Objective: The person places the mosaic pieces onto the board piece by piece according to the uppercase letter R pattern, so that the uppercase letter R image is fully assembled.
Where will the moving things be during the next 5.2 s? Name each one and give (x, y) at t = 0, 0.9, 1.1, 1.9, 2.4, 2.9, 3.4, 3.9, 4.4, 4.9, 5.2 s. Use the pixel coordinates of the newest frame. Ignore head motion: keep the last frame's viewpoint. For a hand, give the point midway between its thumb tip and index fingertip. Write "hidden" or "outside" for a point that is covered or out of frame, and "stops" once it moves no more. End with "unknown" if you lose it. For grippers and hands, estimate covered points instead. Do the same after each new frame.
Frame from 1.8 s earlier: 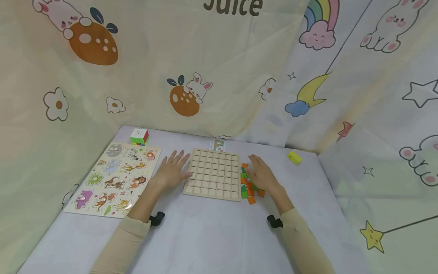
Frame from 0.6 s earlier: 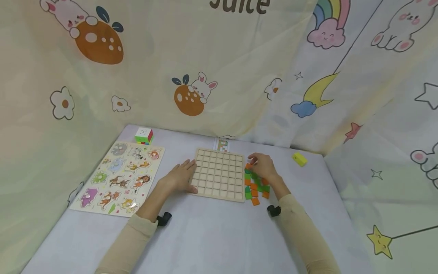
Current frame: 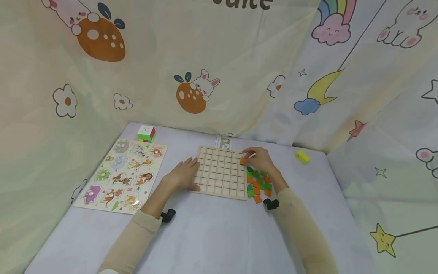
orange square mosaic tile: (243, 161) (222, 157) (220, 157) (215, 157) stops
green square mosaic tile: (256, 174) (256, 174) (256, 174) (256, 174) (256, 174) (256, 174) (256, 174) (256, 174) (255, 175) (249, 168) (243, 165)
right hand: (245, 157) (225, 152) (222, 152) (217, 154) (227, 149) (243, 152) (255, 164) (258, 172) (257, 172) (251, 163) (245, 161)

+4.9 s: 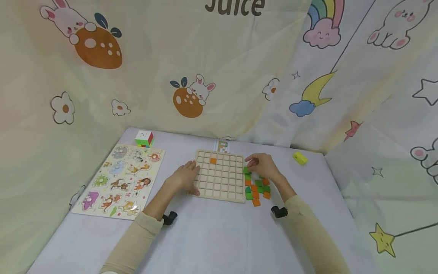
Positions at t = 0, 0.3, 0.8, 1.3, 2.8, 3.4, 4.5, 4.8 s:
green square mosaic tile: (246, 170) (240, 167) (231, 164) (224, 160) (220, 162) stops
right hand: (248, 165) (242, 163) (233, 160) (227, 156) (235, 159) (253, 165) (267, 180) (268, 179)

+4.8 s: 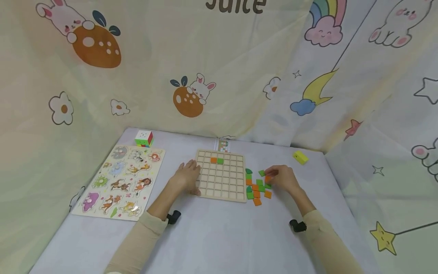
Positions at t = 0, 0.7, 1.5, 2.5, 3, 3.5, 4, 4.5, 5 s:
orange square mosaic tile: (268, 180) (260, 173) (238, 163) (227, 162) stops
right hand: (269, 178) (260, 170) (240, 159) (229, 158) (237, 158) (247, 165) (250, 170) (248, 169) (249, 164)

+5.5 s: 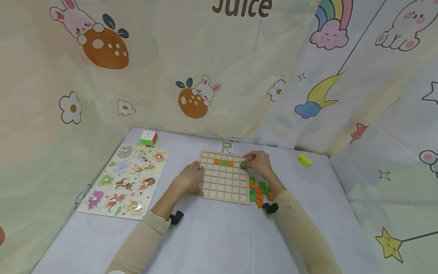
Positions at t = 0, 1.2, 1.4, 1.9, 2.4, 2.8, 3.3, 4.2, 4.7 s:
green square mosaic tile: hidden hidden hidden (265, 176) (265, 175) (266, 175) (262, 172) (241, 166) (230, 164)
right hand: (245, 161) (241, 161) (246, 161) (259, 167) (268, 175) (269, 175) (266, 170) (243, 164) (233, 162)

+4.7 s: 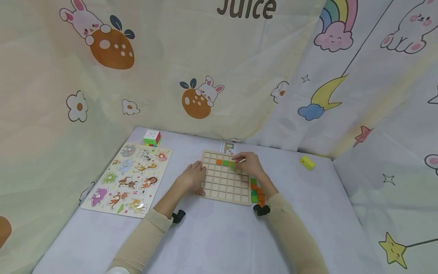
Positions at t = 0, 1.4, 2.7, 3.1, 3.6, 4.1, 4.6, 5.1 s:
green square mosaic tile: (233, 165) (218, 168) stops
orange square mosaic tile: (254, 186) (254, 186) (254, 186) (254, 186) (254, 187) (255, 187) (251, 181) (233, 172)
right hand: (235, 163) (221, 166) (252, 178) (258, 186) (257, 189) (257, 188) (252, 179) (235, 169)

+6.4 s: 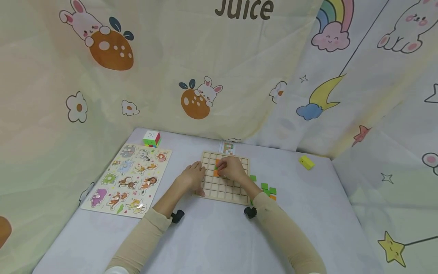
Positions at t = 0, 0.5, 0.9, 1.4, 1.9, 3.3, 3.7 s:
green square mosaic tile: (253, 178) (253, 178) (253, 178) (253, 178) (253, 178) (233, 172) (226, 174)
right hand: (218, 171) (224, 169) (234, 168) (248, 172) (255, 178) (235, 168) (228, 170)

